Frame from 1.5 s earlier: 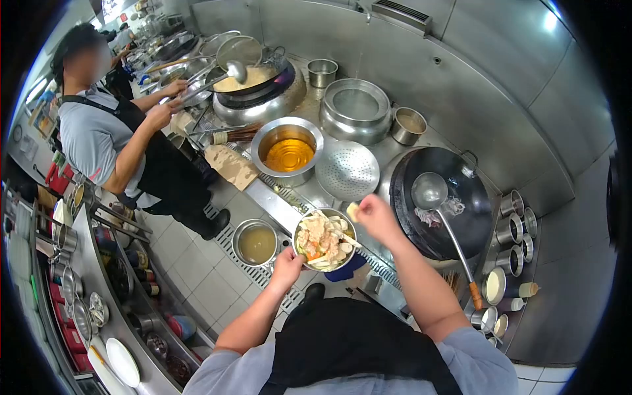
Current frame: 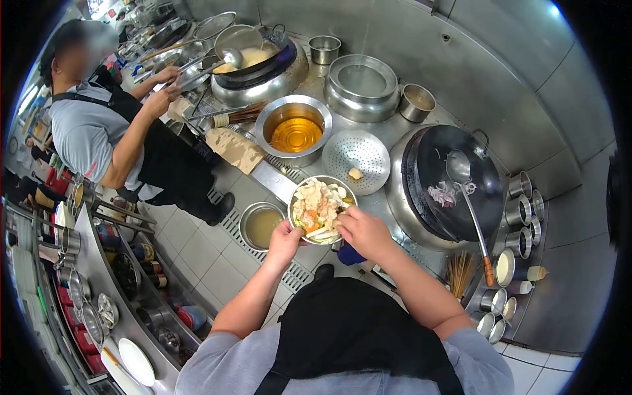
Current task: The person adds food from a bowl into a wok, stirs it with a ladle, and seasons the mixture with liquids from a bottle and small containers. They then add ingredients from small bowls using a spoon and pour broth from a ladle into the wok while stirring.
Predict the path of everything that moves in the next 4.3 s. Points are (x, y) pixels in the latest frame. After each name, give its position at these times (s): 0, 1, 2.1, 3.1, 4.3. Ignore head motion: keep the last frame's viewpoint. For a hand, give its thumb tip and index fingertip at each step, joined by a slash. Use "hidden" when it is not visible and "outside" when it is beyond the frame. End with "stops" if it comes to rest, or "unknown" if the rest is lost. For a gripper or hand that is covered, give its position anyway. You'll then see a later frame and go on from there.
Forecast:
steel bowl for chopped ingredients: (322, 209) (335, 202) (337, 206) (379, 231) (430, 180)
long steel ladle with wooden handle: (470, 205) (470, 205) (469, 204) (467, 226) (474, 225)
left hand: (302, 229)/(307, 223) (315, 217)/(316, 219) (315, 224)/(319, 218) (359, 251)/(362, 244) (407, 188)/(407, 185)
right hand: (340, 230)/(342, 223) (352, 202)/(354, 186) (482, 237)/(495, 219) (472, 283)/(477, 265) (473, 273)/(478, 258)

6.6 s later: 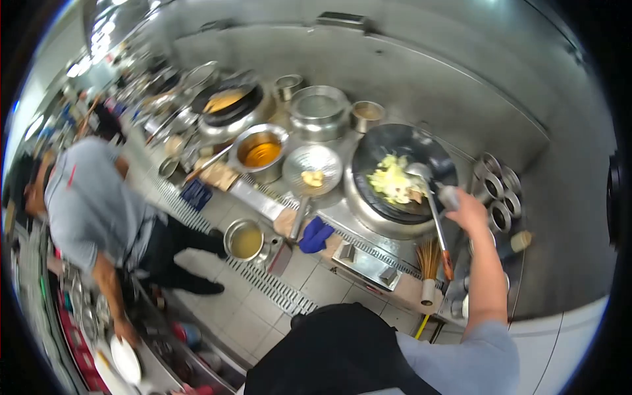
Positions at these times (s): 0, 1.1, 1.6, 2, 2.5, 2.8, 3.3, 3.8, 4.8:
long steel ladle with wooden handle: (433, 210) (433, 210) (433, 210) (436, 203) (440, 217) (436, 230) (427, 215) (438, 239) (414, 182)
black wok with loop handles: (405, 171) (405, 171) (405, 171) (404, 174) (405, 173) (407, 171) (401, 177) (394, 184) (406, 173)
blue cloth: (316, 235) (331, 230) (339, 202) (363, 220) (384, 214) (391, 212) (388, 222) (385, 223) (330, 256)
translucent squeeze bottle with white cap: (450, 198) (525, 243) (507, 262) stops
left hand: (162, 381)/(165, 384) (328, 242)/(321, 230) (318, 195)/(330, 190) (363, 206)/(372, 217) (388, 200)/(393, 213) (393, 199)/(400, 208) (390, 212)/(394, 214) (387, 212)/(390, 215) (336, 250)/(346, 254)
right hand: (450, 215)/(458, 190) (520, 240)/(530, 243) (500, 233)/(510, 229) (439, 249)/(448, 232) (438, 264)/(448, 249) (441, 274)/(449, 260) (443, 248)/(446, 234) (454, 264)/(455, 247) (398, 253)/(402, 235)

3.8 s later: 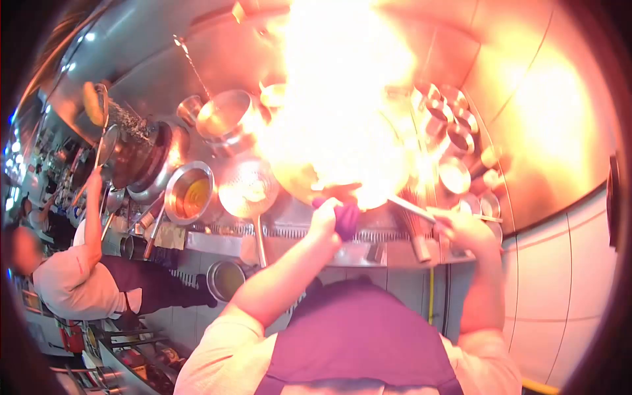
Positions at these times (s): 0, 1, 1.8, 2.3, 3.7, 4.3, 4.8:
long steel ladle with wooden handle: (407, 205) (355, 159) (237, 282) (242, 288) (373, 169) (383, 163) (371, 166)
black wok with loop handles: (336, 163) (343, 143) stops
blue cloth: (343, 218) (305, 280) (231, 374) (229, 372) (280, 300) (333, 227) (345, 199)
left hand: (340, 203)/(345, 205) (308, 269)/(320, 264) (228, 366)/(235, 366) (224, 363)/(231, 363) (277, 289)/(285, 287) (319, 208)/(336, 210) (338, 181)/(350, 184)
right hand: (436, 227)/(429, 208) (371, 245)/(367, 223) (256, 295)/(254, 289) (260, 299)/(258, 299) (382, 214)/(377, 204) (402, 208)/(404, 186) (380, 191)/(375, 186)

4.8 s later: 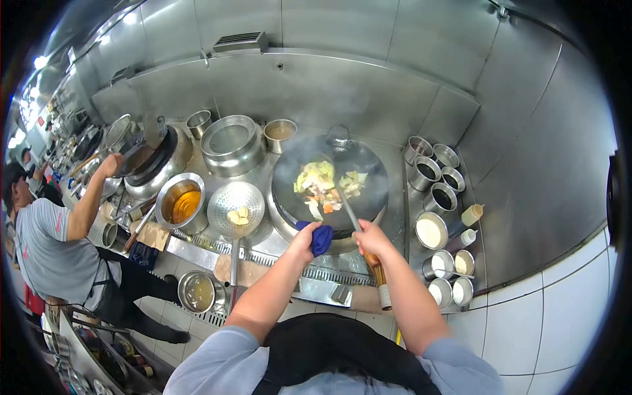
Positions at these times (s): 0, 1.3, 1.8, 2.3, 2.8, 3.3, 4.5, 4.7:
long steel ladle with wooden handle: (350, 211) (365, 199) (221, 271) (204, 299) (202, 299) (190, 293) (364, 210) (362, 210)
blue cloth: (319, 238) (317, 239) (218, 333) (193, 378) (189, 380) (194, 354) (253, 320) (253, 323)
left hand: (316, 220)/(327, 225) (316, 223)/(320, 227) (213, 322)/(227, 322) (183, 372)/(198, 368) (180, 373)/(194, 372) (188, 344)/(199, 347) (253, 311)/(262, 313) (254, 314)/(262, 316)
right hand: (352, 236)/(349, 230) (376, 246)/(375, 229) (269, 307)/(255, 297) (216, 319)/(218, 316) (220, 311)/(220, 310) (226, 313)/(211, 311) (374, 249)/(373, 247) (374, 250)/(372, 247)

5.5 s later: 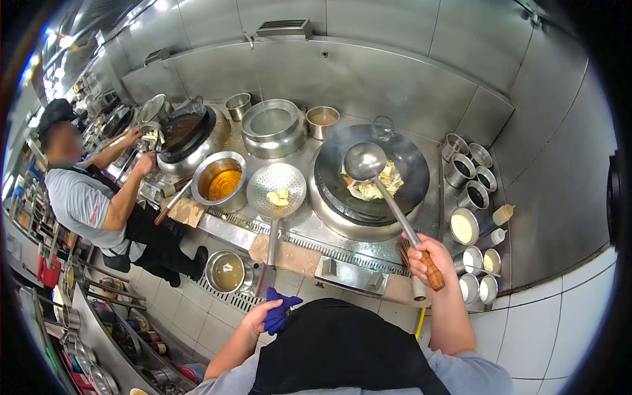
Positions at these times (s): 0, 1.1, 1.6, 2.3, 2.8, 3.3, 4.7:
long steel ladle with wooden handle: (392, 205) (414, 198) (393, 198) (390, 195) (394, 197) (393, 192) (386, 192)
blue cloth: (278, 310) (348, 242) (362, 222) (360, 225) (353, 226) (336, 249) (357, 222)
left hand: (281, 301)/(288, 303) (338, 221)/(356, 229) (363, 206)/(370, 211) (361, 211)/(365, 214) (356, 206)/(362, 215) (341, 236)/(348, 242) (360, 206)/(365, 212)
right hand: (417, 245)/(406, 236) (435, 244)/(435, 226) (412, 247)/(415, 230) (403, 241)/(409, 223) (405, 246)/(412, 230) (402, 241)/(410, 226) (405, 233)/(409, 216)

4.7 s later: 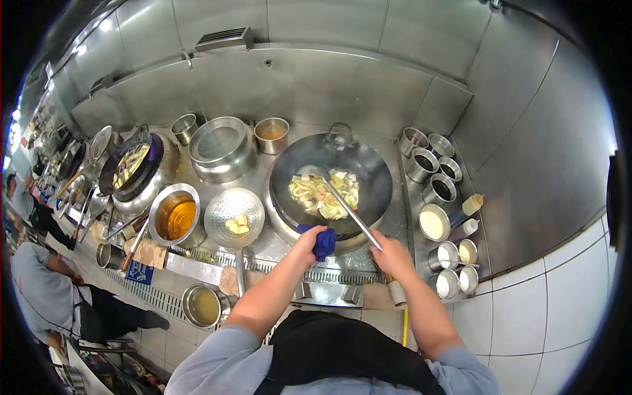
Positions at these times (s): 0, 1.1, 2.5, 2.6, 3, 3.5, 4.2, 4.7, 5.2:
long steel ladle with wooden handle: (348, 208) (466, 195) (471, 185) (468, 187) (470, 186) (475, 183) (472, 185) (372, 203) (350, 207)
blue cloth: (322, 242) (319, 244) (293, 287) (292, 287) (292, 290) (291, 291) (289, 294) (293, 292) (284, 298)
left hand: (322, 225)/(329, 230) (319, 230)/(322, 229) (296, 276)/(296, 274) (297, 276)/(297, 275) (296, 278)/(295, 277) (295, 281)/(295, 278) (293, 284)/(292, 282) (298, 281)/(298, 281) (286, 288)/(289, 288)
right hand: (375, 249)/(375, 229) (460, 219)/(459, 222) (465, 201)/(465, 204) (463, 202)/(462, 205) (464, 202)/(463, 205) (470, 200)/(470, 203) (468, 205)/(467, 209) (393, 240)/(391, 239) (379, 248)/(377, 239)

